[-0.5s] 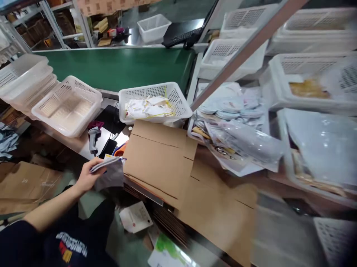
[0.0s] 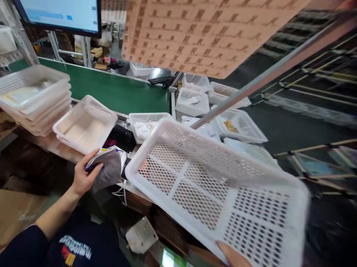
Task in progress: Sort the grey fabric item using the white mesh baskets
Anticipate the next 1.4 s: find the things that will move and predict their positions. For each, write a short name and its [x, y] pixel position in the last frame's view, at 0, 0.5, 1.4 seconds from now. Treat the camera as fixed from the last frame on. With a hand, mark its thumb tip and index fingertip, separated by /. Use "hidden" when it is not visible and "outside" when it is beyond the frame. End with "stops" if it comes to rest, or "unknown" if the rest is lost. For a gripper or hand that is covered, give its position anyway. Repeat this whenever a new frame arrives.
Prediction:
grey fabric item in packaging: [109, 165] [40, 148] [71, 122]
empty white mesh basket: hidden [94, 125] [93, 109]
left hand: [101, 163]/[98, 150] [37, 150]/[35, 149] [68, 122]/[69, 121]

